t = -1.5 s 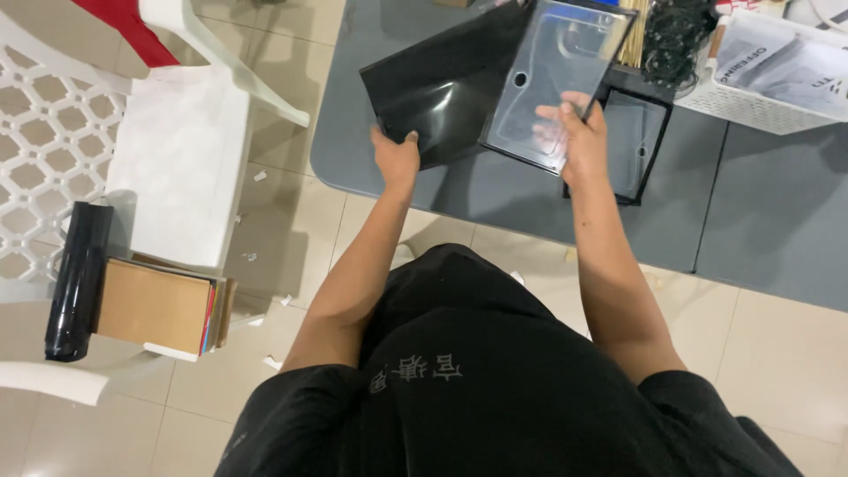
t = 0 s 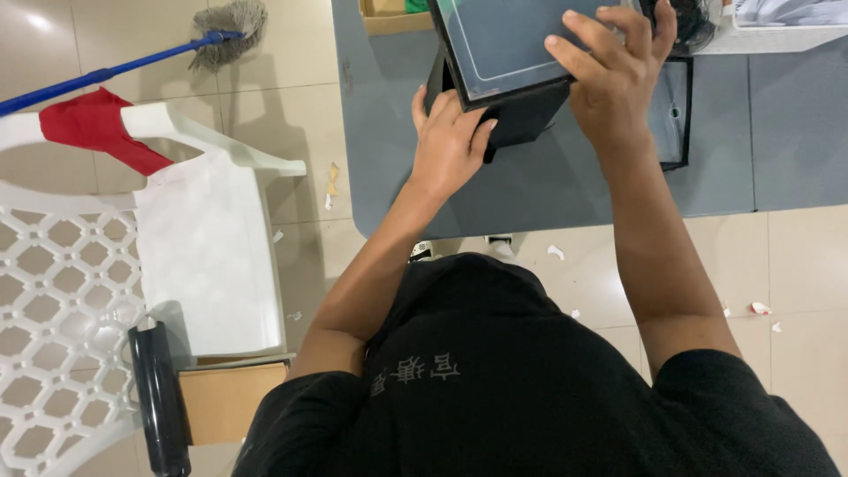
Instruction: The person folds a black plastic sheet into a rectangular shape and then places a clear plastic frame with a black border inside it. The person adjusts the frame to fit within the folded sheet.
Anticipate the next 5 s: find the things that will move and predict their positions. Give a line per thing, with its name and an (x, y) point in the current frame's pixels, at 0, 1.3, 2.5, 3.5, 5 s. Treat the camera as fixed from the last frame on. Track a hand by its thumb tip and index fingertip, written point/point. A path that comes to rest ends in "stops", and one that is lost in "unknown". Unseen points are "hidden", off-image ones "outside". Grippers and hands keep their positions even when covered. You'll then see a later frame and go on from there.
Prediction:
black folded plastic sheet: (510, 117) (504, 120) (506, 120) (501, 122) (534, 61)
clear plastic panel with black border: (530, 33) (536, 31) (548, 36) (542, 43) hidden
left hand: (488, 126)/(488, 102) (441, 100)/(435, 41) (435, 48)/(425, 45) (437, 57)/(420, 34) (441, 17)/outside
right hand: (592, 44)/(549, 48) (552, 91)/(542, 59) (529, 99)/(530, 55) (520, 111)/(519, 66) unknown

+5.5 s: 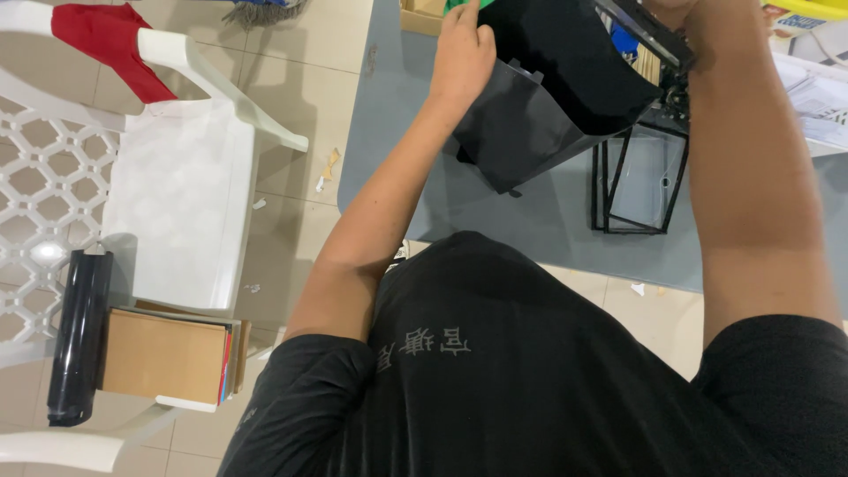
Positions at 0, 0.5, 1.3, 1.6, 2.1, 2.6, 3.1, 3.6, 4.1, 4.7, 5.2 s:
black folded plastic sheet: (546, 90) (541, 98) (523, 136) (521, 137) (518, 138) (518, 142) (518, 141) (515, 140) (512, 143) (491, 147) (552, 176)
clear plastic panel with black border: hidden (608, 53) (573, 80) (570, 81) (570, 83) (566, 80) (570, 80) (568, 80) (569, 80) (547, 95) (498, 132)
left hand: (479, 24)/outside (480, 30)/(473, 0) (478, 53)/(475, 15) (482, 51)/(475, 12) (479, 52)/(472, 11) (481, 54)/(474, 13) (482, 56)/(475, 24) (482, 57)/(477, 23) (496, 13)/(487, 4) (489, 38)/(488, 26) (500, 54)/(511, 42)

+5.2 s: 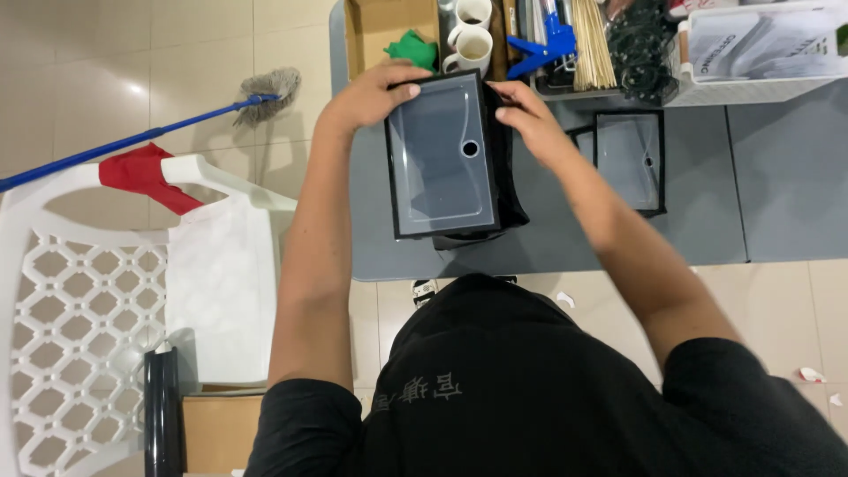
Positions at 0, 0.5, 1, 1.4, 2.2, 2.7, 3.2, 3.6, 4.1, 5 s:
black folded plastic sheet: (504, 179) (513, 170) (528, 163) (529, 245) (464, 190) (465, 196) (464, 196) (463, 200) (456, 194) (455, 204)
clear plastic panel with black border: (441, 155) (462, 166) (480, 170) (490, 170) (513, 158) (519, 153) (521, 160) (521, 162) (512, 159) (506, 162)
left hand: (418, 90)/(427, 76) (477, 88)/(451, 79) (458, 107)/(425, 80) (457, 111)/(435, 96) (440, 114)/(437, 86) (449, 127)/(445, 91) (449, 127)/(450, 96) (444, 122)/(446, 85) (427, 111)/(439, 86) (450, 103)/(442, 80)
right hand: (502, 116)/(491, 90) (516, 112)/(495, 92) (505, 90)/(495, 86) (518, 89)/(509, 96) (535, 81)/(528, 69) (544, 74)/(533, 67) (538, 78)/(527, 72) (542, 77)/(529, 66) (553, 83)/(534, 73) (550, 106)/(538, 92)

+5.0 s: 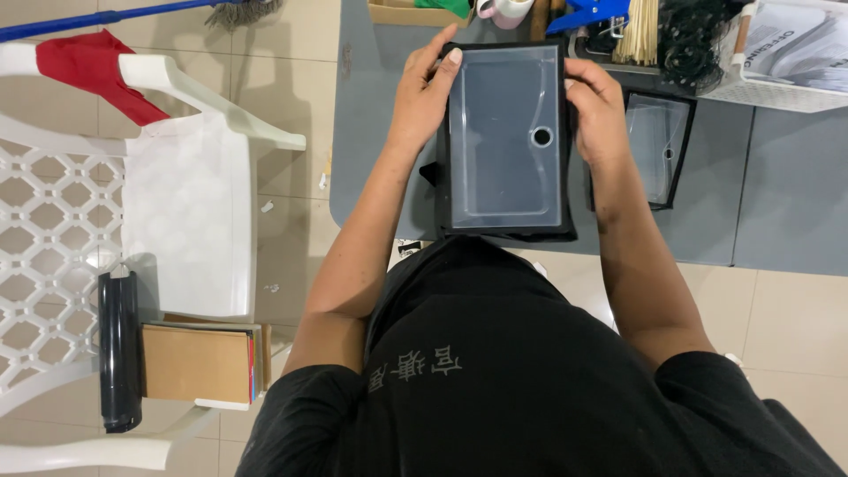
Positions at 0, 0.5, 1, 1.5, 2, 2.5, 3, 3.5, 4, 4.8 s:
black folded plastic sheet: (444, 172) (431, 178) (470, 195) (478, 177) (455, 212) (464, 189) (467, 179) (469, 177) (463, 183) (462, 175)
clear plastic panel with black border: (506, 136) (495, 149) (532, 161) (538, 153) (509, 175) (517, 160) (527, 155) (531, 149) (523, 152) (523, 165)
left hand: (459, 58)/(454, 27) (447, 63)/(431, 35) (482, 86)/(472, 71) (494, 93)/(484, 84) (466, 102)/(454, 86) (477, 89)/(458, 74) (467, 93)/(463, 62) (463, 103)/(467, 69) (461, 96)/(468, 62) (465, 94)/(464, 77)
right hand: (566, 82)/(556, 64) (559, 76)/(552, 62) (592, 90)/(579, 82) (597, 99)/(585, 92) (563, 118)/(554, 106) (578, 96)/(564, 83) (566, 96)/(568, 69) (571, 91)/(574, 63) (563, 92)/(569, 65) (569, 104)/(584, 76)

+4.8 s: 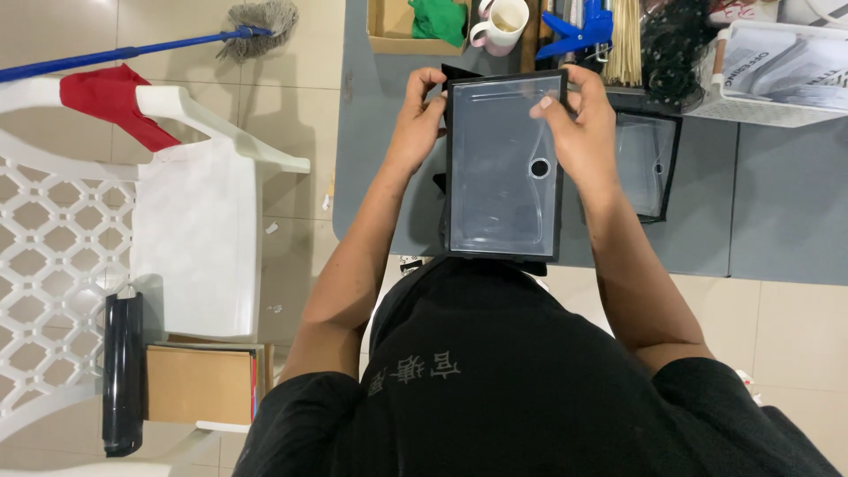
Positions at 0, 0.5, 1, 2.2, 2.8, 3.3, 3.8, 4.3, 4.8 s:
black folded plastic sheet: (445, 179) (457, 190) (465, 179) (464, 160) stops
clear plastic panel with black border: (505, 166) (516, 172) (524, 162) (527, 142) (528, 137) (523, 137) stops
left hand: (444, 96)/(442, 80) (448, 108)/(450, 94) (457, 106)/(463, 81) (459, 84)/(472, 49) (455, 82)/(467, 50) (453, 81)/(465, 48) (456, 77)/(468, 47) (456, 75)/(463, 33) (457, 70)/(471, 37)
right hand: (547, 100)/(562, 72) (553, 105)/(563, 83) (559, 96)/(571, 74) (565, 76)/(574, 55) (563, 73)/(582, 51) (560, 73)/(577, 50) (563, 70)/(589, 47) (562, 69)/(574, 60) (560, 69)/(569, 61)

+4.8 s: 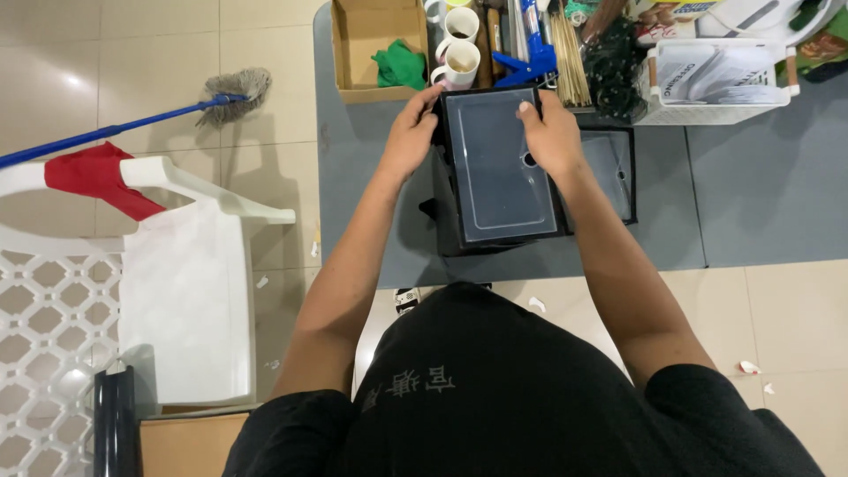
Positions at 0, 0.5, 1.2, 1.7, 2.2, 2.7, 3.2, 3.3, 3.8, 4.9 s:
black folded plastic sheet: (448, 192) (449, 195) (450, 191) (449, 194) (479, 245) (482, 246) (498, 243) (508, 238) (506, 208) (503, 206)
clear plastic panel with black border: (501, 164) (500, 161) (502, 161) (500, 160) (483, 164) (487, 162) (497, 155) (491, 156) (477, 157) (470, 139)
left hand: (433, 119)/(441, 89) (434, 120)/(437, 91) (443, 115)/(443, 91) (448, 109)/(438, 88) (439, 104)/(437, 82) (456, 108)/(463, 79) (559, 159)/(528, 86) (548, 164)/(527, 90) (530, 169)/(532, 98) (513, 148)/(536, 96)
right hand: (525, 107)/(532, 100) (532, 101)/(541, 78) (523, 103)/(529, 96) (546, 108)/(547, 88) (539, 121)/(525, 101) (545, 112)/(527, 101) (558, 108)/(529, 93) (561, 107)/(528, 95) (547, 122)/(524, 114) (532, 129)/(531, 121)

